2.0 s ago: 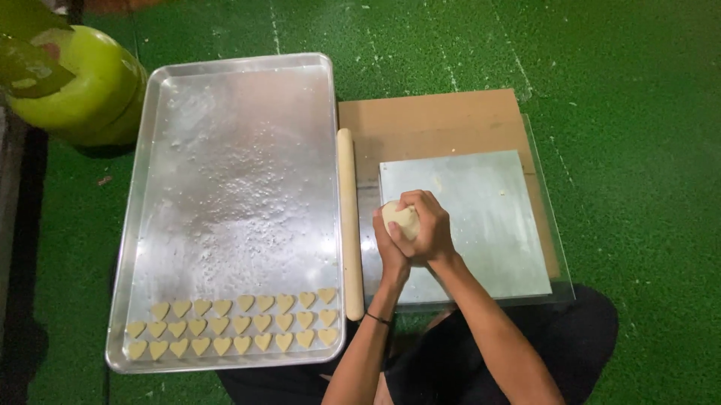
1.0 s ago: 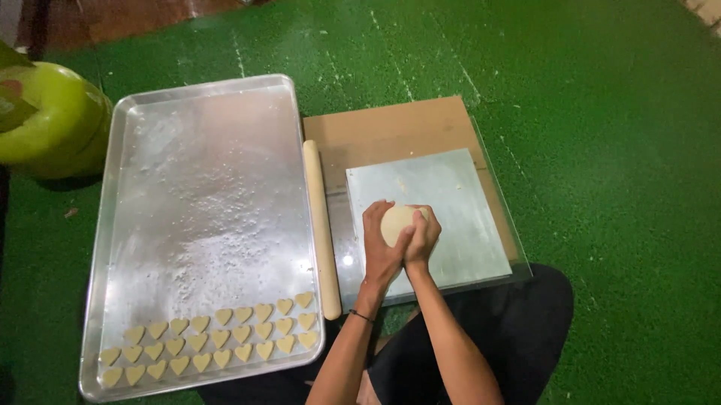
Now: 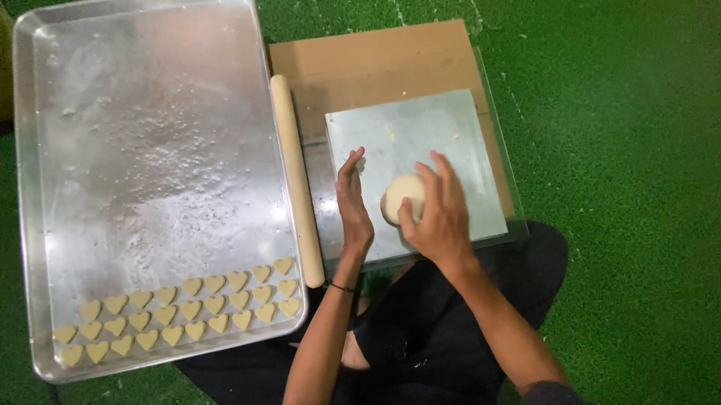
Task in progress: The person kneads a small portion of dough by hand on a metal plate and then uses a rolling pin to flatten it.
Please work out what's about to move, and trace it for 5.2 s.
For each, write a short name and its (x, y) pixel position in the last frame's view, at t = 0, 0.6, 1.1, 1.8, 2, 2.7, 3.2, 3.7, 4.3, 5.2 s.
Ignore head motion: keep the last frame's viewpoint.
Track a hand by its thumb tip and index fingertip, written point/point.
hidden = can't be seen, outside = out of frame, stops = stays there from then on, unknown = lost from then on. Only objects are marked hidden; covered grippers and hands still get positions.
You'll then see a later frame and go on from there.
large ball of pale dough: (406, 200) (399, 172) (396, 157) (395, 196) (382, 164) (394, 202) (377, 136) (389, 202) (384, 214) (385, 213)
left hand: (336, 182)/(361, 151) (355, 182)/(368, 159) (345, 184)/(365, 159) (336, 188)/(353, 159) (331, 187)/(350, 157) (331, 187)/(347, 160) (331, 185)/(347, 161) (324, 189)/(344, 160) stops
right hand: (399, 201)/(411, 169) (383, 162)/(388, 138) (371, 149)/(387, 127) (382, 200)/(391, 179) (373, 143)/(378, 128) (375, 225)/(379, 193) (355, 88)/(359, 83) (370, 213)/(378, 196) (362, 225)/(380, 189) (370, 230)/(371, 197)

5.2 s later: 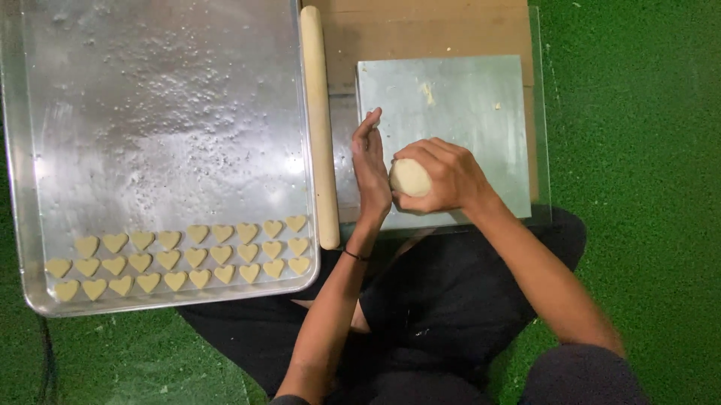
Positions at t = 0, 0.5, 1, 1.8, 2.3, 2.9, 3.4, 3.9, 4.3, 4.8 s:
large ball of pale dough: (412, 178) (431, 157) (432, 151) (425, 126) (398, 118) (401, 128) (405, 118) (417, 133) stops
left hand: (352, 145)/(376, 115) (418, 143)/(422, 122) (425, 122)/(426, 132) (433, 125)/(419, 103) (386, 113)/(373, 100) (397, 119)/(395, 114) (397, 118)/(387, 95) (414, 126)/(417, 115) (414, 117)/(409, 120) (415, 133)/(410, 114)
right hand: (393, 194)/(399, 159) (434, 135)/(440, 106) (443, 132)/(434, 130) (443, 110)/(441, 96) (433, 115)/(428, 96) (411, 110)/(404, 117) (405, 118)/(416, 89) (416, 125)/(412, 113) (418, 121)/(414, 127) (424, 130)/(422, 104)

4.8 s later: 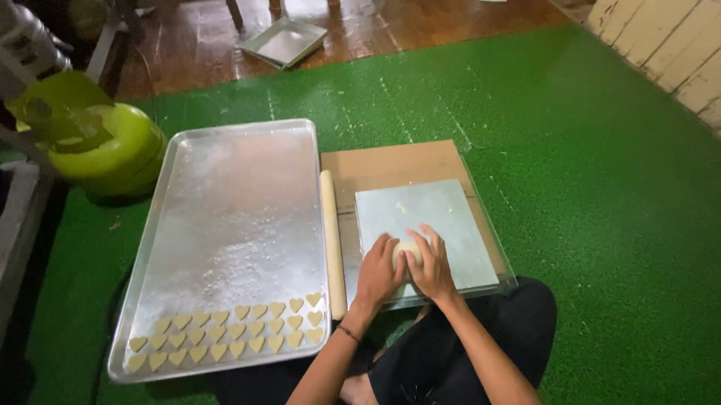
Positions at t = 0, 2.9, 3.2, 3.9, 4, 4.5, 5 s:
large ball of pale dough: (407, 254) (389, 249) (391, 243) (397, 241) stops
right hand: (409, 251)/(406, 235) (384, 267)/(393, 232) (385, 262)/(395, 224) stops

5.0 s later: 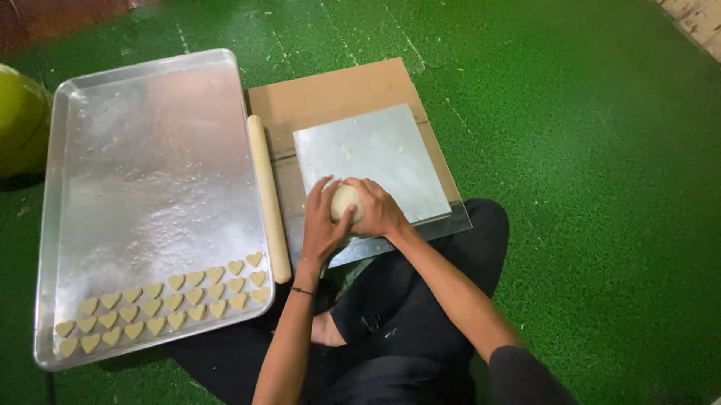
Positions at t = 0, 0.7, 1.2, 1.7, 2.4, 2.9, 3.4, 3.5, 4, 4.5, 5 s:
large ball of pale dough: (347, 204) (352, 205) (339, 205) (318, 99) (319, 139) (323, 131) stops
small piece of pale dough: hidden hidden hidden hidden hidden hidden hidden hidden hidden (355, 150) (369, 188)
left hand: (356, 207)/(340, 181) (349, 204)/(342, 184) (317, 197)/(321, 176) (305, 197)/(310, 179) (334, 166)/(334, 145) (338, 159)/(344, 134) (343, 152)/(345, 131) (344, 151)/(342, 131) (341, 154)/(343, 135) (345, 156)/(341, 132) (346, 159)/(341, 132)
right hand: (339, 226)/(344, 182) (365, 227)/(366, 187) (339, 229)/(335, 180) (313, 122)/(332, 80) (341, 157)/(350, 128) (349, 153)/(356, 142) (348, 158)/(354, 135) (348, 157)/(348, 134) (353, 169)/(356, 163) (350, 159)/(350, 147) (362, 192)/(363, 184)

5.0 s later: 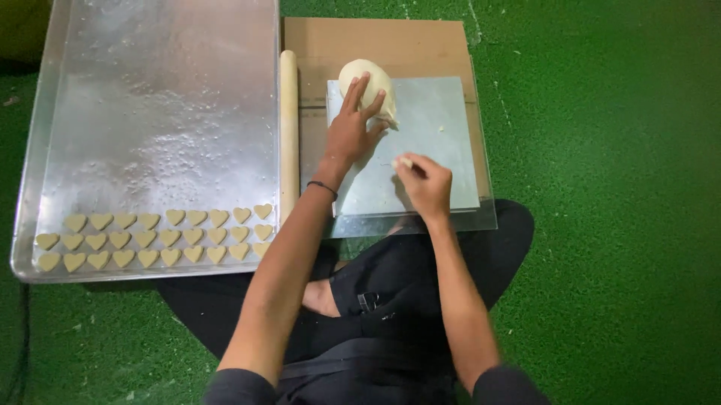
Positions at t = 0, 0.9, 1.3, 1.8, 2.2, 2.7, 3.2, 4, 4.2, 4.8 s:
small piece of pale dough: (404, 162) (402, 194) (402, 194) (402, 194) (402, 194) (402, 194) (402, 189) (366, 177) (362, 176) (353, 170)
left hand: (384, 126)/(386, 95) (399, 214)/(401, 193) (389, 168)/(394, 149) (384, 145)/(391, 117) (384, 144)/(391, 115) (383, 144)/(389, 115) (382, 182)/(392, 163) (361, 174)/(370, 173) (353, 171)/(370, 172) (342, 165)/(360, 162)
right hand: (399, 166)/(402, 157) (396, 144)/(403, 129) (392, 123)/(399, 112) (397, 131)/(400, 125) (397, 123)/(396, 119) (408, 158)/(407, 153) (403, 194)/(403, 185) (397, 141)/(404, 125) (389, 127)/(396, 116) (392, 124)/(391, 112)

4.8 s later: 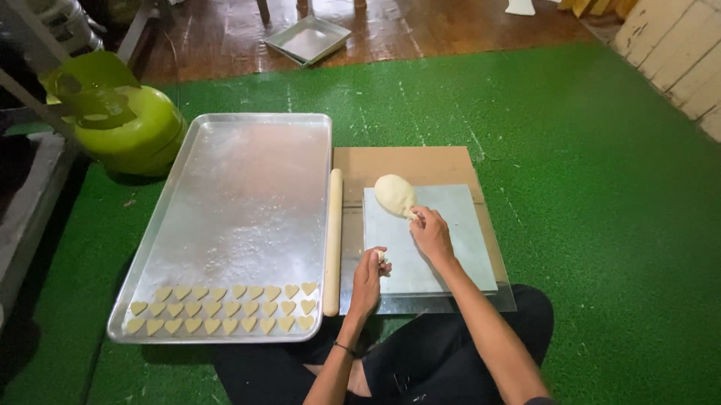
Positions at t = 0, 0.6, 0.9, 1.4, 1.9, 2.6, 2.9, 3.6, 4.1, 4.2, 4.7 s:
small piece of pale dough: (381, 258) (379, 253) (378, 253) (376, 252) (373, 256) (367, 257) (365, 255) (369, 255) (378, 250) (381, 249) (387, 249)
left hand: (372, 253)/(387, 251) (378, 252)/(388, 247) (377, 253)/(386, 246) (373, 253)/(383, 246) (367, 253)/(379, 247) (363, 256)/(376, 249) (362, 254)/(374, 245) (369, 255)/(374, 244) (377, 255)/(376, 242) (378, 256)/(379, 244) (383, 254)/(382, 240)
right hand: (414, 221)/(413, 211) (418, 217)/(417, 215) (412, 218)/(416, 213) (417, 218)/(416, 214) (411, 215)/(409, 212) (409, 218)/(405, 213) (406, 217)/(407, 212) (414, 218)/(416, 213) (389, 251)/(392, 241) (385, 255)/(388, 249) (387, 254)/(392, 248)

